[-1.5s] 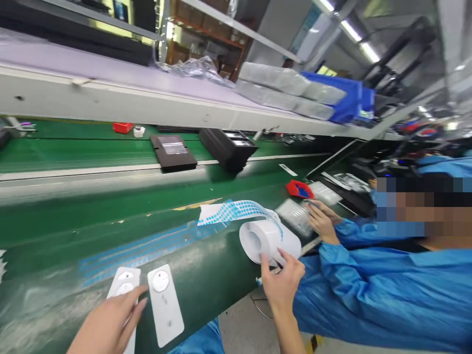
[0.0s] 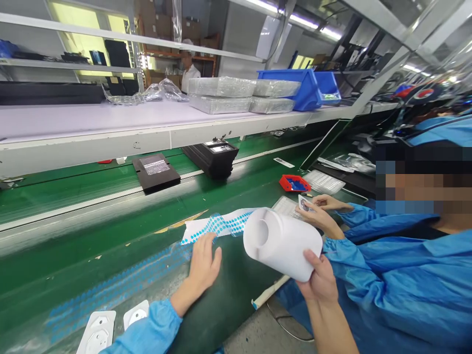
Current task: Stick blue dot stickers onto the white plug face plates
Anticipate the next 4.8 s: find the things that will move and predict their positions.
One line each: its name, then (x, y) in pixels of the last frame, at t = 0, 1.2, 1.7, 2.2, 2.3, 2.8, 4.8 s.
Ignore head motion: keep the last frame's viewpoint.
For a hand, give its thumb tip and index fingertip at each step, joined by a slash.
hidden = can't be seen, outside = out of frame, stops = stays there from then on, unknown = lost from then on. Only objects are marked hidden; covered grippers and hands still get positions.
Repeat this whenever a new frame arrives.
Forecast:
white roll of blue dot stickers: (282, 243) (241, 214) (242, 210) (245, 206) (245, 206) (247, 207) (224, 228)
white face plate: (96, 338) (96, 338) hidden hidden hidden hidden outside
left hand: (220, 250)/(220, 239) (200, 251)/(193, 233) (198, 228)/(200, 222) (202, 246)/(198, 227) (205, 243)/(197, 223) (201, 241)/(199, 228) outside
right hand: (300, 251)/(298, 244) (253, 209)/(256, 209) (254, 206)/(256, 204) (256, 202)/(258, 203) (257, 201)/(259, 202) (261, 203)/(262, 204) (173, 293)/(176, 284)

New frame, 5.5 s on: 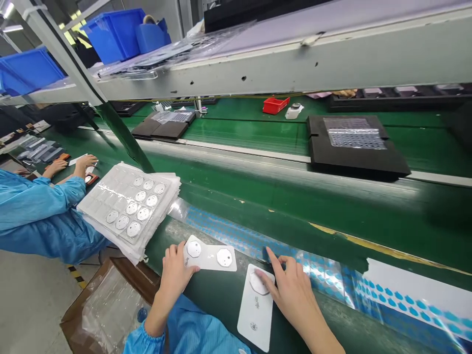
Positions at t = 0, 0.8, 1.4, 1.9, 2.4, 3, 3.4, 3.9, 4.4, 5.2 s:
white face plate: (256, 307) (256, 307) (256, 307) (256, 307) (256, 307) (256, 307) (256, 307) (256, 307) (252, 295) (245, 296)
white face plate: (212, 257) (210, 250) (206, 238) stops
black tweezers: (267, 256) (351, 293) (300, 285) (293, 263) (274, 215) (265, 210) (265, 210) (264, 211) (282, 237) (278, 262)
left hand: (193, 266)/(186, 241) (198, 252)/(192, 235) (208, 252)/(205, 235) (244, 293)/(250, 269) (240, 248)/(240, 230) (245, 244)/(246, 226) (245, 245)/(246, 226) (245, 244)/(243, 221) (252, 290)/(245, 260) (246, 293)/(248, 270)
right hand: (262, 270)/(268, 250) (346, 297)/(355, 283) (297, 292)/(294, 270) (299, 262)/(287, 255) (262, 213)/(255, 216) (254, 209)/(256, 214) (254, 209)/(255, 215) (254, 209)/(256, 215) (270, 235)/(270, 241) (265, 259)/(264, 266)

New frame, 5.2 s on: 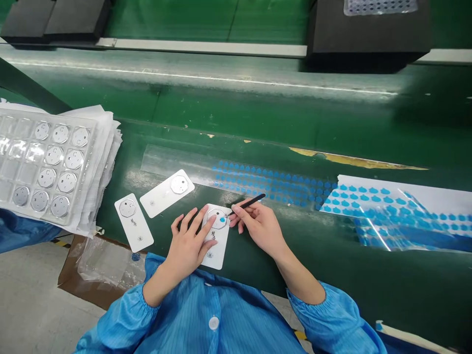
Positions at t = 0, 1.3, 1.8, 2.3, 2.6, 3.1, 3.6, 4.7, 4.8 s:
white face plate: (215, 237) (217, 237) (218, 236) (216, 233) (225, 240) outside hidden hidden hidden
white face plate: (167, 194) (167, 194) (167, 194) (167, 194) (167, 194) (169, 189) (173, 200) (208, 228) (209, 229)
black tweezers: (247, 205) (262, 206) (237, 227) (231, 205) (242, 217) outside hidden (232, 152) (232, 152)
left hand: (214, 239)/(215, 218) (215, 239)/(223, 219) (214, 241)/(213, 216) (217, 236)/(207, 207) (234, 246)/(222, 210) (177, 197)/(161, 178) (179, 207)/(166, 186) (208, 225)/(209, 202) (208, 227)/(207, 205)
right hand: (232, 206)/(232, 210) (248, 205)/(244, 210) (235, 228)/(227, 221) (222, 223)/(232, 205) (238, 223)/(244, 208) outside unknown

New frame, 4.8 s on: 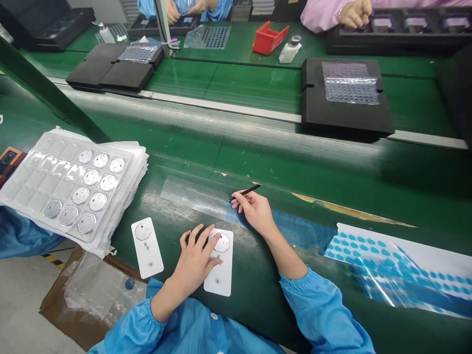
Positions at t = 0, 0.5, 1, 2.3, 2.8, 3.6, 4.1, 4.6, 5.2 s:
white face plate: (220, 262) (219, 264) (220, 263) (221, 265) (219, 263) (216, 283) outside outside outside
white face plate: (147, 248) (147, 248) (147, 248) (147, 248) (147, 248) (145, 250) (224, 270) (237, 278) (237, 278)
black tweezers: (246, 192) (248, 228) (245, 229) (244, 229) (266, 228) (387, 353) outside outside (252, 188)
left hand: (218, 258)/(219, 236) (220, 261)/(219, 240) (221, 260)/(220, 240) (220, 262)/(225, 247) (217, 265)/(224, 245) (151, 252)/(138, 226) (224, 281)/(233, 252) (227, 243)/(227, 219) (226, 225)/(229, 207)
right hand: (235, 193)/(232, 197) (237, 228)/(234, 234) (235, 230)/(233, 235) (234, 233)/(232, 236) (256, 232)/(250, 236) (231, 317)/(223, 299) outside (412, 335)/(399, 316) (241, 188)/(239, 191)

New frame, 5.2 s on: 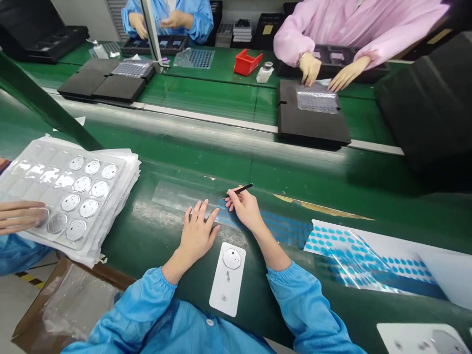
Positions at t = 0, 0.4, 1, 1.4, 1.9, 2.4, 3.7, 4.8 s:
white face plate: (228, 278) (228, 278) (230, 277) (230, 277) (231, 277) (231, 277) (230, 277) (250, 265)
black tweezers: (239, 191) (238, 191) (268, 250) (265, 248) (262, 247) (263, 247) (263, 285) (275, 294)
left hand: (217, 226)/(218, 210) (217, 226)/(219, 210) (230, 270)/(232, 260) (231, 269)/(232, 258) (231, 269)/(233, 257) (232, 270)/(232, 257) (232, 279)/(234, 243) (262, 251)/(243, 236)
right hand: (229, 191)/(228, 194) (228, 190)/(226, 194) (256, 248)/(250, 253) (252, 247)/(247, 252) (252, 247)/(247, 251) (252, 246)/(247, 252) (260, 285)/(253, 277) (265, 284)/(258, 291)

